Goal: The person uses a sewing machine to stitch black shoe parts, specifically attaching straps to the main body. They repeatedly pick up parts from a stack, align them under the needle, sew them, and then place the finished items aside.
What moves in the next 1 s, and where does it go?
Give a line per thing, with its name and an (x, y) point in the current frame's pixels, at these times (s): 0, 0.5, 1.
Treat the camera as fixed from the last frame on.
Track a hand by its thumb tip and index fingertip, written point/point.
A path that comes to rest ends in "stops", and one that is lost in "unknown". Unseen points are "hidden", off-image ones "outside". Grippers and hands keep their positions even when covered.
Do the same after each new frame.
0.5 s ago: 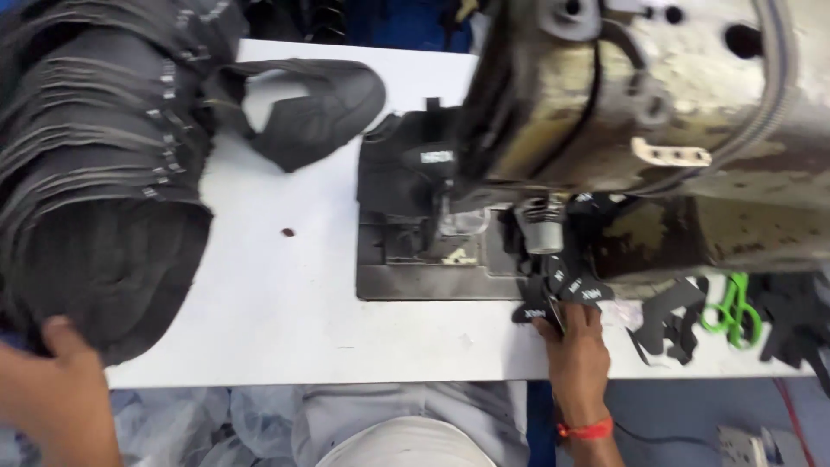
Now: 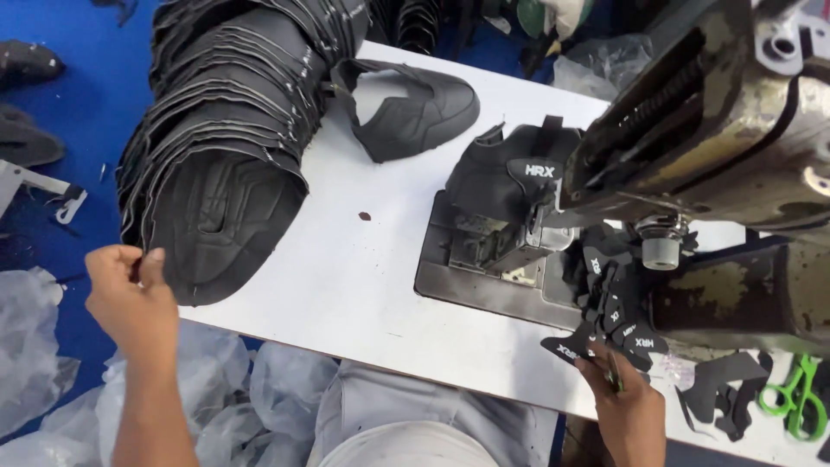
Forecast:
black shoe upper: (227, 223) (224, 230) (320, 302)
black HRX logo strap: (569, 345) (550, 353) (564, 354)
small thread snips: (613, 372) (593, 374) (611, 380)
left hand: (159, 252)/(136, 259) (237, 280)/(169, 267) (253, 274)/(241, 249)
right hand: (581, 361)/(595, 346) (565, 370)/(576, 356) (577, 376)/(587, 363)

